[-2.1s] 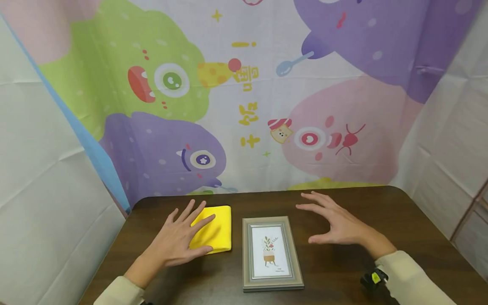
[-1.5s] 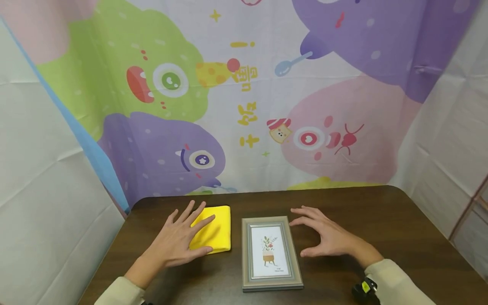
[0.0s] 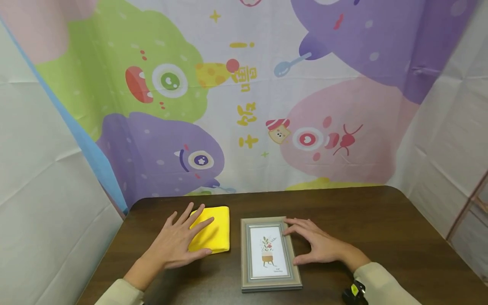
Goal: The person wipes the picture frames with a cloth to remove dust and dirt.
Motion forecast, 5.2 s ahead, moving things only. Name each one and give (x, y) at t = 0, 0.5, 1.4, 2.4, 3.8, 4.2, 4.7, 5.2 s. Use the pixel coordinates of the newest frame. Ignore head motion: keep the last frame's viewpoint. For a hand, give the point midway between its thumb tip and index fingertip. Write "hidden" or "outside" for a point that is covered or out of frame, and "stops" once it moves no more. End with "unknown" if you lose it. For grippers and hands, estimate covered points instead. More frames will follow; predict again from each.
yellow cloth with black trim: (210, 230) (210, 230) (210, 230) (210, 227) (218, 219) (226, 219) (232, 221) (233, 225)

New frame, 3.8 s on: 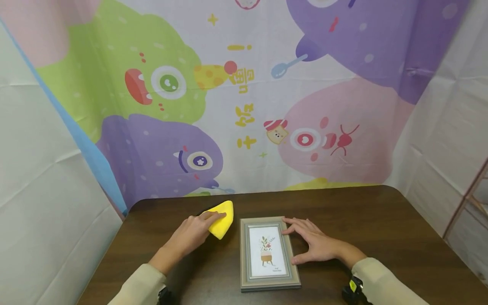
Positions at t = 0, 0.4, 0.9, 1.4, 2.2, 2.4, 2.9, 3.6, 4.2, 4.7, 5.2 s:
yellow cloth with black trim: (217, 219) (225, 219) (231, 221) (232, 225) (232, 225) (232, 226) (232, 233) (233, 249) (234, 261) (235, 261) (235, 254)
left hand: (214, 218) (223, 217) (228, 219) (233, 227) (233, 228) (234, 229) (234, 238) (237, 255) (239, 266) (240, 266) (239, 258)

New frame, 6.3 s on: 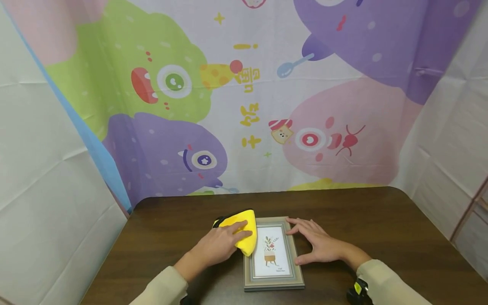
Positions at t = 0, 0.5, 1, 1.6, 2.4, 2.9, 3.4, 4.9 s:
yellow cloth with black trim: (239, 230) (240, 227) (239, 228) (239, 234) (239, 251) (239, 263) (239, 266) (239, 248)
left hand: (242, 235) (242, 230) (242, 232) (242, 239) (243, 257) (245, 268) (245, 271) (243, 251)

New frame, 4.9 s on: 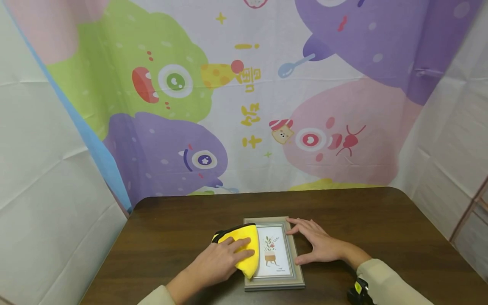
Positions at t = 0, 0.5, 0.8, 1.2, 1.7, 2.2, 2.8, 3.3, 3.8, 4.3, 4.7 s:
yellow cloth with black trim: (239, 248) (240, 241) (240, 235) (240, 229) (239, 224) (236, 222) (238, 224) (240, 224) (239, 226) (239, 232) (238, 239)
left hand: (244, 251) (243, 245) (243, 239) (244, 234) (240, 225) (235, 218) (238, 219) (240, 221) (240, 222) (239, 228) (239, 234)

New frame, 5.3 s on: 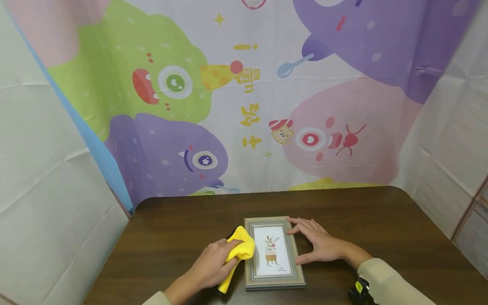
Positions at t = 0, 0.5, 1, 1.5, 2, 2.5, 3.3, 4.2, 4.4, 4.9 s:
yellow cloth with black trim: (238, 251) (237, 262) (237, 273) (237, 275) (235, 270) (236, 263) (236, 246) (237, 231) stops
left hand: (239, 245) (239, 257) (236, 270) (235, 271) (233, 265) (235, 258) (234, 240) (236, 225) stops

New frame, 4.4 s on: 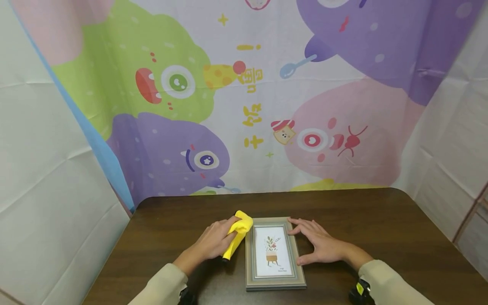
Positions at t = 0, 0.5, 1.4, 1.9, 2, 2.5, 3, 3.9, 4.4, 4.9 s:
yellow cloth with black trim: (239, 230) (239, 230) (239, 238) (238, 246) (238, 248) (237, 260) (238, 270) (237, 272) (236, 265) (237, 254)
left hand: (238, 223) (238, 224) (237, 232) (236, 240) (236, 242) (236, 255) (235, 267) (234, 268) (236, 259) (236, 248)

